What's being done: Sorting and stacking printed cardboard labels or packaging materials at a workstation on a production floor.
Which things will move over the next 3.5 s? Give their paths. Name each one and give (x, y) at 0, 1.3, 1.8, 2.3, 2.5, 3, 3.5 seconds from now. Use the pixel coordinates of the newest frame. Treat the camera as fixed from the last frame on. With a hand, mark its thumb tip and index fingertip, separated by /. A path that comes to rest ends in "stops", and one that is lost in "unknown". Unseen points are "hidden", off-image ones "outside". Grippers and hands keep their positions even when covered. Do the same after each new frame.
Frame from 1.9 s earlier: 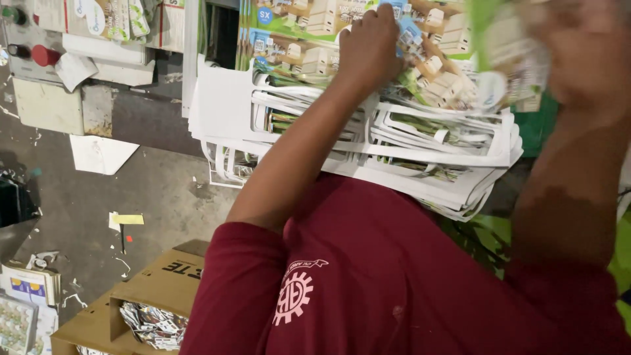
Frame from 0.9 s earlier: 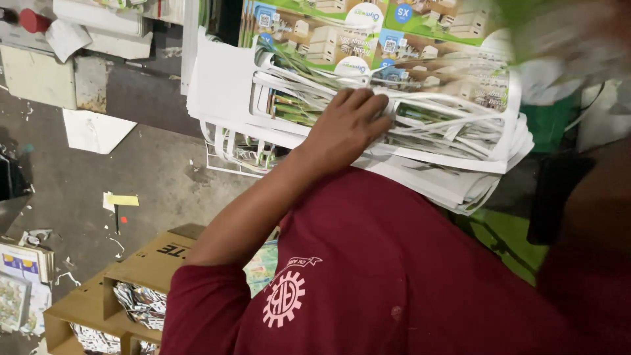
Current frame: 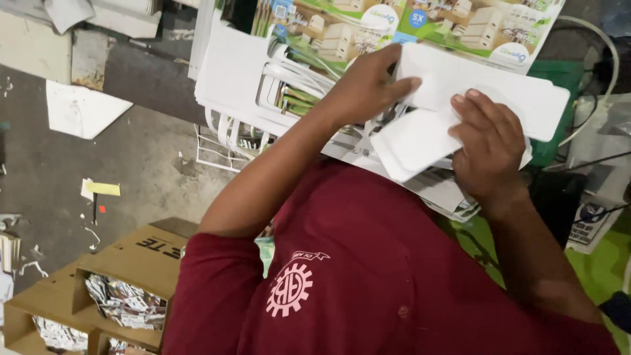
bundle of white cardboard offcut frames: (360, 138) (394, 118) (398, 127) (395, 123) (396, 127) (381, 135) (375, 144)
thin bunch of printed labels: hidden hidden hidden (429, 93) (452, 84) hidden hidden
left hand: (415, 84)/(401, 80) (397, 108)/(399, 70) (385, 127)/(392, 111) (381, 137)/(379, 126) (390, 136)/(388, 81) (346, 157)/(362, 135) (343, 168)/(355, 133)
right hand: (464, 133)/(461, 130) (523, 21)/(519, 2) unknown

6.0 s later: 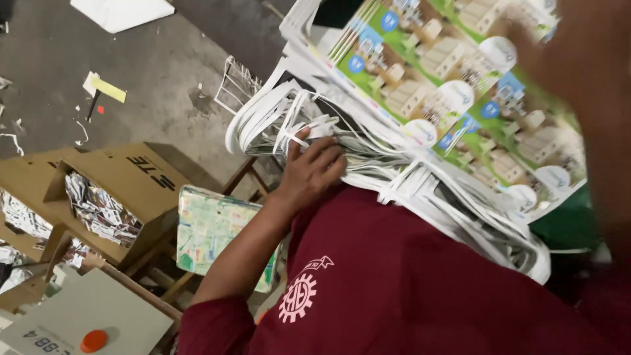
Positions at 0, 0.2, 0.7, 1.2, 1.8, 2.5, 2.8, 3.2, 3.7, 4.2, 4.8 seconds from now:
bundle of white cardboard offcut frames: (394, 177) (396, 173) (420, 194) (444, 202) (455, 199) (269, 189) (198, 178) (230, 150) (219, 81) (283, 159) (283, 159)
left hand: (337, 165)/(340, 160) (346, 166)/(349, 161) (362, 174)/(377, 164) (377, 188)/(369, 182) (332, 191)/(352, 182) (164, 198)/(169, 203) (174, 168)/(177, 166) (200, 132)/(201, 130) (248, 110)/(216, 100) (274, 163)/(272, 159) (444, 250)/(469, 246)
right hand: (480, 80)/(511, 35) (429, 217)/(439, 147) (463, 278)/(490, 233) (467, 261)/(542, 270) (575, 261)/(576, 238) (331, 156)/(318, 138) (273, 157)/(268, 130) (338, 216)/(341, 181) (381, 243)/(395, 215) (515, 303)/(519, 300) (534, 301)/(548, 297)

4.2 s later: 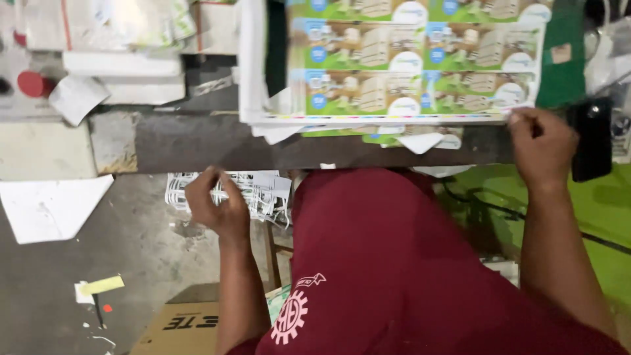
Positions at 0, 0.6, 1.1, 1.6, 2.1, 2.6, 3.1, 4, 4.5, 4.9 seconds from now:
stack of printed die-cut label sheets: (409, 49) (409, 49) (409, 49) (409, 49) (412, 2) outside outside outside outside outside
left hand: (224, 173)/(217, 169) (403, 128)/(415, 106) (414, 109)/(420, 94) outside outside outside outside outside outside outside
right hand: (510, 123)/(511, 118) (518, 106)/(520, 91) (503, 84)/(514, 64) outside outside outside outside outside outside outside

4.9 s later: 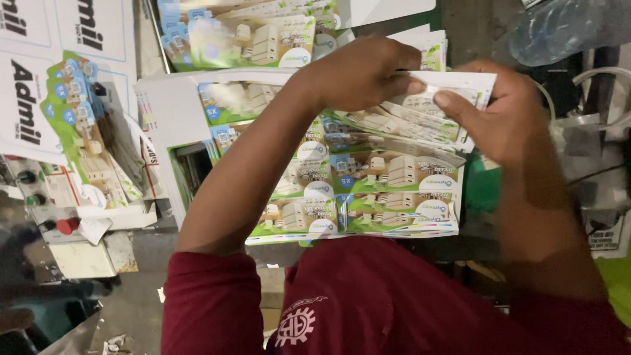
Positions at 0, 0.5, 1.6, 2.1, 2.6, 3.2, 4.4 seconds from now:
stack of printed die-cut label sheets: (320, 158) (321, 159) (304, 164) (307, 163) (310, 162) (308, 159) (307, 164)
bunch of green printed labels: (404, 118) (418, 108) (393, 105) (394, 111) (403, 118) (398, 118) (386, 117)
left hand: (419, 93)/(402, 82) (419, 95)/(413, 80) (379, 85)/(394, 76) (381, 95)/(399, 75) (389, 89)/(409, 65) (390, 96)/(403, 73) (375, 112)/(402, 81)
right hand: (442, 94)/(448, 81) (461, 92)/(479, 46) (399, 131)/(397, 121) (401, 145)/(397, 133) (413, 139)/(403, 135) (406, 149)/(400, 140) (387, 158)/(385, 139)

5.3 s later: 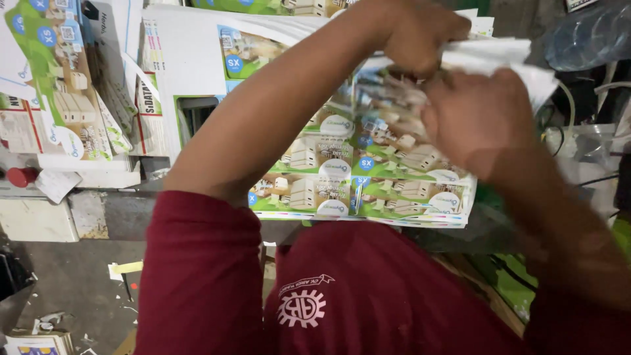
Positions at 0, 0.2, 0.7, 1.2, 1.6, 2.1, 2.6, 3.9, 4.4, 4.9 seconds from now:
stack of printed die-cut label sheets: (345, 123) (346, 124) (335, 135) (340, 139) (343, 137) (344, 137) (344, 138) (345, 131) stops
bunch of green printed labels: (414, 94) (430, 75) (414, 86) (422, 96) (430, 103) (425, 111) (419, 103) (440, 110) (442, 111) (451, 111)
left hand: (426, 76)/(450, 53) (431, 48)/(435, 22) (369, 57)/(362, 46) (364, 53)/(348, 50) (387, 76)/(387, 60) (385, 79)/(396, 61) (369, 75)/(377, 57) (380, 64)/(399, 43) (376, 75)/(401, 40) (373, 81)/(402, 42)
right hand: (424, 115)/(439, 89) (437, 82)/(446, 60) (412, 108)/(426, 95) (420, 120)/(427, 109) (420, 134)/(420, 104) (410, 139)/(397, 110) (415, 111)/(414, 99) (418, 119)/(411, 103) (414, 123)/(409, 111) (414, 126)/(419, 88)

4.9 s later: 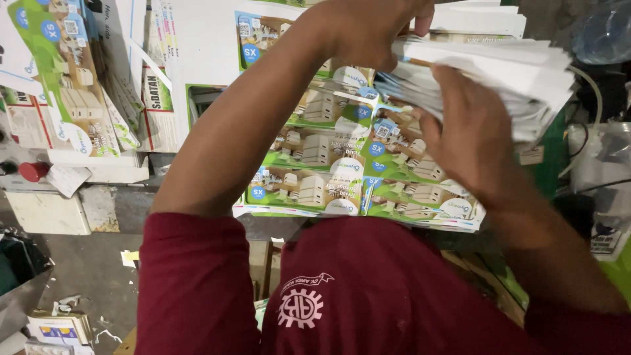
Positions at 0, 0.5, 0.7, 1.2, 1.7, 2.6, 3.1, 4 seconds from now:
stack of printed die-cut label sheets: (360, 118) (357, 116) (358, 116) (361, 112) (329, 148) stops
bunch of green printed labels: (468, 99) (458, 96) (458, 99) (491, 53) (579, 182) (385, 152) (375, 140) outside
left hand: (387, 69)/(418, 28) (396, 58)/(422, 21) (396, 63)/(422, 22) (392, 50)/(423, 10) (381, 57)/(392, 22) (331, 157)/(320, 134) (322, 153)/(316, 133) outside
right hand: (428, 114)/(435, 75) (424, 112)/(408, 87) (426, 112)/(413, 94) (526, 56)/(526, 47) (495, 200)/(492, 166) (410, 162)/(442, 128) (417, 151)/(432, 130) outside

